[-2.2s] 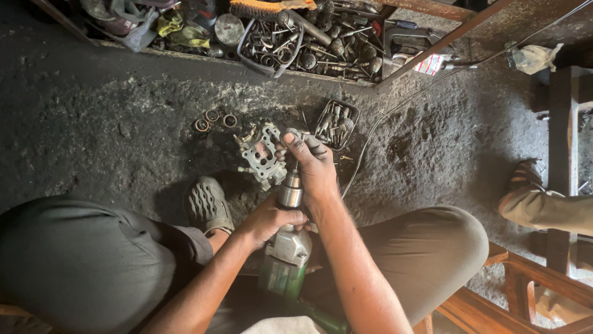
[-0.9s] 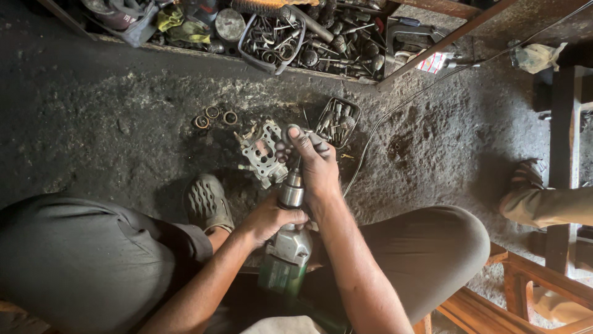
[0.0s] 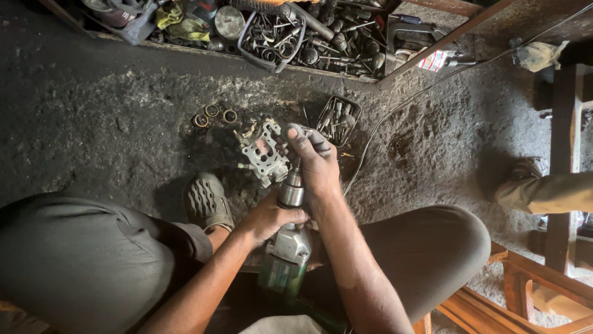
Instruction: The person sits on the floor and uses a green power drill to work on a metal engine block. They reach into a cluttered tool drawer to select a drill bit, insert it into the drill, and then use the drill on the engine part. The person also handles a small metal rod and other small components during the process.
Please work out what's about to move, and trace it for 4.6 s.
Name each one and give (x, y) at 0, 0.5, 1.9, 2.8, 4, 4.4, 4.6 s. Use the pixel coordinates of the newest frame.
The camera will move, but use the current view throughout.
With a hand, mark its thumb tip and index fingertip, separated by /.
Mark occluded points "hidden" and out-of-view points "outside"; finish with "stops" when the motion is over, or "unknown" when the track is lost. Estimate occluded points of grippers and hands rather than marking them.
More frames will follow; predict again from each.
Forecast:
metal engine valve: (298, 162) (299, 162) (298, 162) (299, 160) (298, 151) stops
right hand: (293, 132)/(289, 132) (292, 133)/(288, 133) (293, 132)/(289, 134) (296, 130)/(291, 136) (285, 146)/(292, 138) stops

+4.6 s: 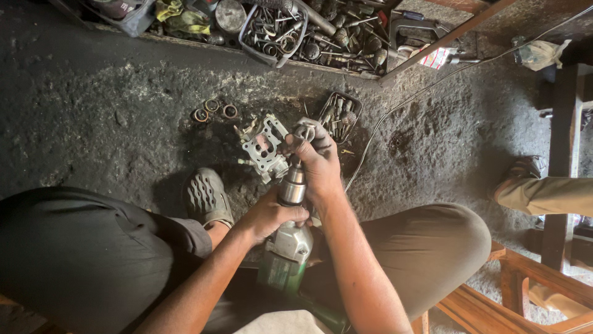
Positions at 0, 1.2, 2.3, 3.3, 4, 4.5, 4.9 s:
right hand: (290, 140)/(296, 126) (298, 134)/(298, 125) (318, 138)/(308, 120) (314, 133)/(303, 118) (316, 133)/(302, 116) (320, 129)/(301, 115) (310, 132)/(301, 117)

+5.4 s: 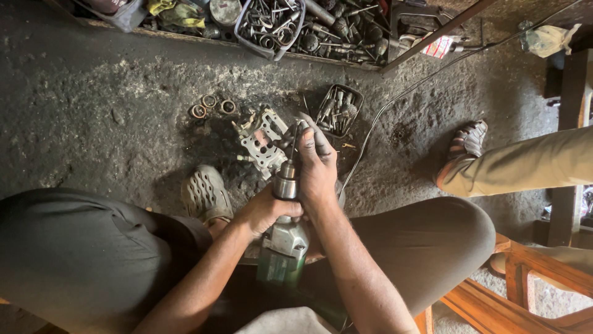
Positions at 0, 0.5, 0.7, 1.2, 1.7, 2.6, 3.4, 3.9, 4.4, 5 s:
right hand: (307, 131)/(299, 114) (310, 131)/(299, 116) (313, 128)/(298, 112) (309, 126)/(298, 110) (308, 128)/(300, 112) (311, 132)/(295, 121) (309, 138)/(296, 129) stops

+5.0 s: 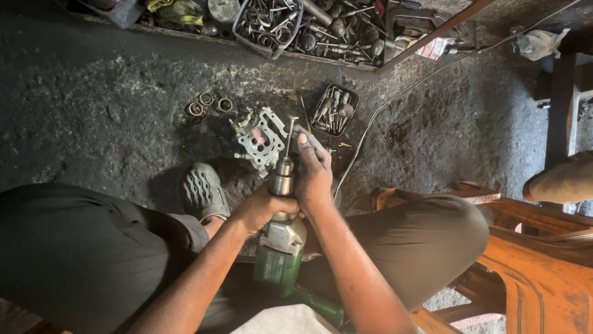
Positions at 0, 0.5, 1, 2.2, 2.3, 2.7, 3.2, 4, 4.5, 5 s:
green power drill: (281, 238) (279, 238) (279, 239) (278, 238) (278, 238) (278, 238) (283, 242) (289, 253) stops
metal engine valve: (290, 135) (286, 136) (287, 137) (286, 138) (286, 138) (287, 137) (296, 140) (304, 161) (306, 169) (308, 171)
small piece of sandpaper: (297, 130) (295, 127) (294, 123) (294, 123) (294, 122) (295, 122) (318, 109) (302, 126) (311, 127) (309, 129)
left hand: (295, 209)/(301, 205) (292, 208)/(299, 203) (291, 207)/(298, 205) (291, 208)/(297, 197) (291, 207)/(298, 194) (291, 207)/(297, 196) (300, 214)/(298, 198) (308, 238)/(311, 221) (309, 239)/(310, 227) (309, 241)/(313, 226)
right hand: (304, 136)/(291, 127) (300, 134)/(288, 122) (300, 131)/(286, 121) (301, 128)/(287, 122) (301, 128)/(287, 121) (302, 127)/(287, 120) (326, 111)/(315, 103) (310, 128)/(305, 122) (314, 133)/(318, 118) (306, 142)/(312, 129)

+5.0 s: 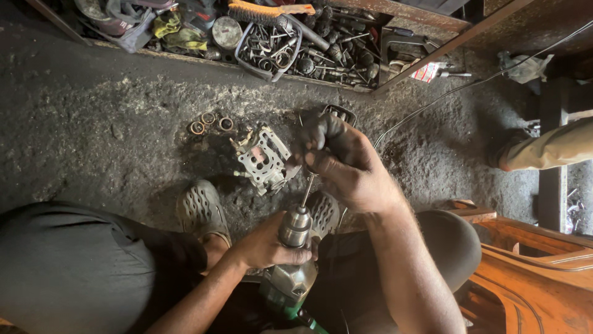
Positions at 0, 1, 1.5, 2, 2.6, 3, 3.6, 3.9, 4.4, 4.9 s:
metal engine valve: (309, 188) (309, 193) (307, 192) (308, 193) (309, 195) (313, 200) stops
small piece of sandpaper: (310, 148) (329, 123) (323, 167) (318, 168) (314, 170) (312, 148) (303, 155) (306, 154) (304, 155) (298, 158)
left hand: (310, 260)/(314, 244) (307, 267)/(313, 251) (306, 265)/(317, 242) (306, 266)/(310, 251) (308, 266)/(315, 249) (311, 271)/(314, 261) (314, 266)/(316, 257) stops
right hand: (307, 161)/(313, 148) (326, 134)/(327, 123) (331, 164)/(325, 155) (327, 168)/(326, 159) (320, 171)/(317, 160) (318, 144)/(308, 162) (318, 152)/(302, 155) (319, 151)/(304, 152) (316, 150)/(302, 151) (308, 153)/(302, 149)

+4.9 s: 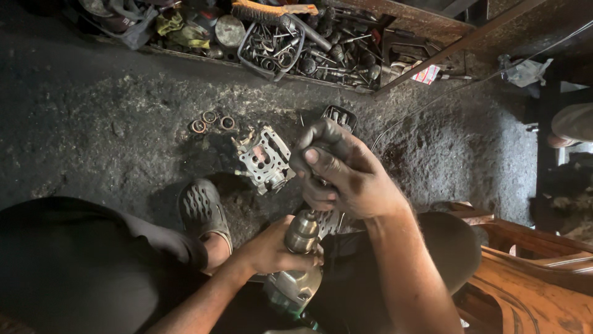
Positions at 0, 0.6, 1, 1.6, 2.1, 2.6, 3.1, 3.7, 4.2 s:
small piece of sandpaper: (301, 159) (301, 160) (316, 134) (322, 168) (328, 174) (330, 176) (333, 174) (328, 172) (327, 167)
right hand: (311, 154)/(305, 150) (310, 157)/(304, 152) (315, 143)/(311, 137) (334, 183)/(326, 182) (336, 169)/(328, 161) (337, 164)/(337, 161) (338, 168)/(339, 160) (335, 167)/(335, 160) (334, 158)/(330, 149)

